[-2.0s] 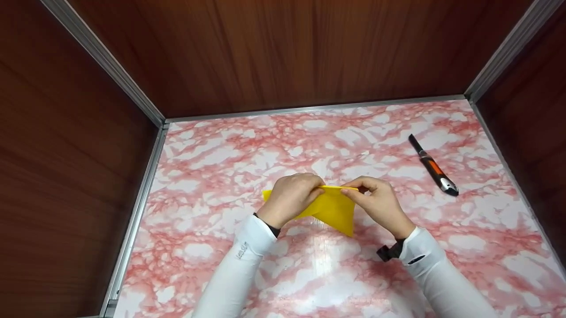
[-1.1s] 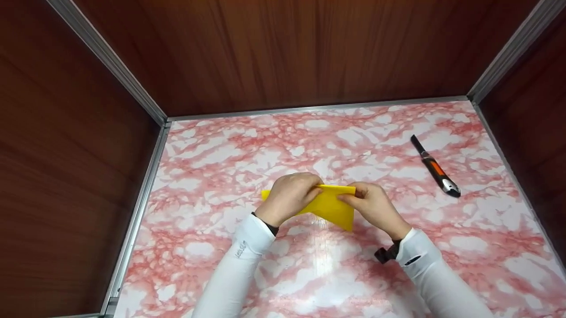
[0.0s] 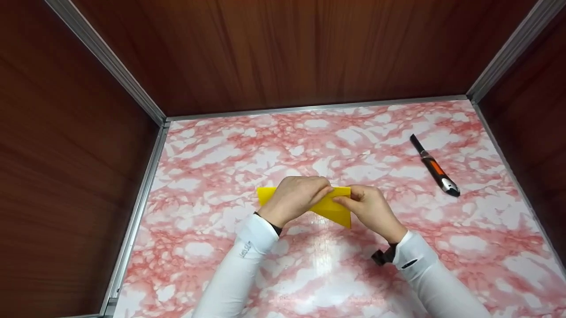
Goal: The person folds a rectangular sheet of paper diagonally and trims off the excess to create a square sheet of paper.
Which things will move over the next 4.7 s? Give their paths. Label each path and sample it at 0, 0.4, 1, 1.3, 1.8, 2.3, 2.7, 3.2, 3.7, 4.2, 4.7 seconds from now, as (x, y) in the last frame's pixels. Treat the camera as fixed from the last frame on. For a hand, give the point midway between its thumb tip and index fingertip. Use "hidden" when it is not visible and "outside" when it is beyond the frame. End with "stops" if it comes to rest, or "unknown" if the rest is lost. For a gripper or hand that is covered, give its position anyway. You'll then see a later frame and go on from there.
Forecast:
yellow sheet of paper: (319, 206) (321, 205) (319, 208) (321, 209) (320, 204) (323, 200) (325, 199) (325, 199) (327, 197) (330, 197) (336, 195)
left hand: (333, 189) (329, 192) (329, 193) (332, 194) (329, 193) (328, 194) (328, 195) (325, 196) (319, 196) (312, 193) (305, 192)
right hand: (339, 196) (340, 197) (343, 190) (342, 192) (346, 190) (351, 188) (354, 188) (357, 188) (362, 187) (369, 185) (378, 183)

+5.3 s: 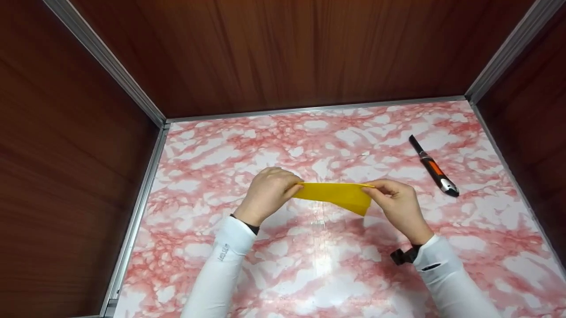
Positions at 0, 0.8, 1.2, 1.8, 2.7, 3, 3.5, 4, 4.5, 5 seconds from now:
yellow sheet of paper: (330, 193) (324, 209) (321, 208) (319, 204) (318, 207) (318, 208) (316, 204) (318, 200) (322, 197) (325, 194)
left hand: (308, 184) (342, 192) (338, 193) (347, 184) (339, 189) (338, 190) (326, 194) (320, 193) (313, 190) (300, 185)
right hand: (366, 185) (344, 192) (347, 192) (341, 191) (342, 189) (343, 188) (342, 190) (346, 191) (354, 188) (365, 184)

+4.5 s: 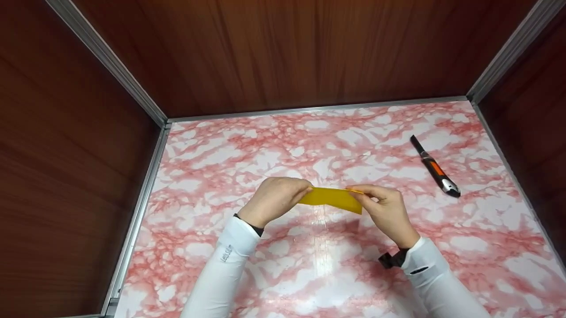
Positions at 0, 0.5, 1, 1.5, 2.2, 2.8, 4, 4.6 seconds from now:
left hand: (314, 190) (301, 185) (297, 180) (294, 178) (291, 172) (298, 166) unknown
right hand: (355, 188) (366, 184) (372, 181) (374, 180) (370, 179) (359, 176) (352, 192) (349, 201)

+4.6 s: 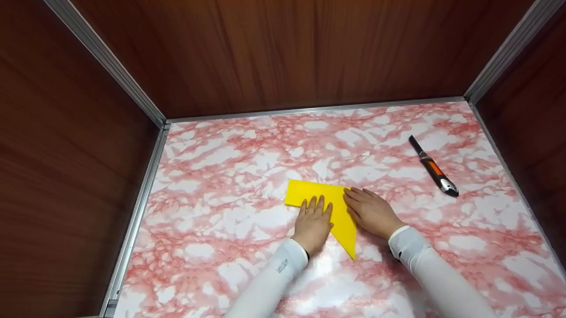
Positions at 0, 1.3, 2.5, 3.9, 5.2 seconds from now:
black and orange utility knife: (433, 167) (433, 167) (433, 167) (432, 166) (395, 181)
right hand: (349, 201) (352, 211) (344, 214) (430, 170) (397, 189)

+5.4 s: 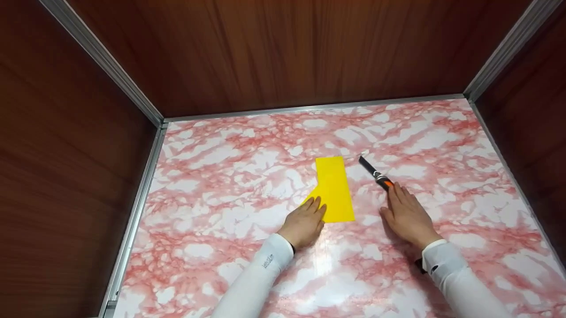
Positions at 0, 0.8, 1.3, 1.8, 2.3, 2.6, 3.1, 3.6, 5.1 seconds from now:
yellow sheet of paper: (332, 192) (332, 192) (332, 192) (332, 192) (329, 190) (323, 189) (311, 190) (311, 191) (310, 197)
black and orange utility knife: (387, 185) (382, 194) (382, 194) (379, 192) (376, 198) (373, 200) (363, 208) stops
right hand: (391, 195) (389, 198) (390, 198) (387, 194) (379, 199) (376, 203) (367, 209) stops

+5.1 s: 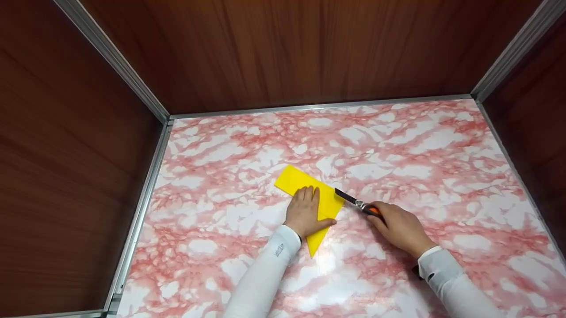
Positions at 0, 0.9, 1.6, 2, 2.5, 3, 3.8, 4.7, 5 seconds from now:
right hand: (372, 211) (372, 210) (373, 210) (376, 210) (386, 210) (380, 214) (374, 205) stops

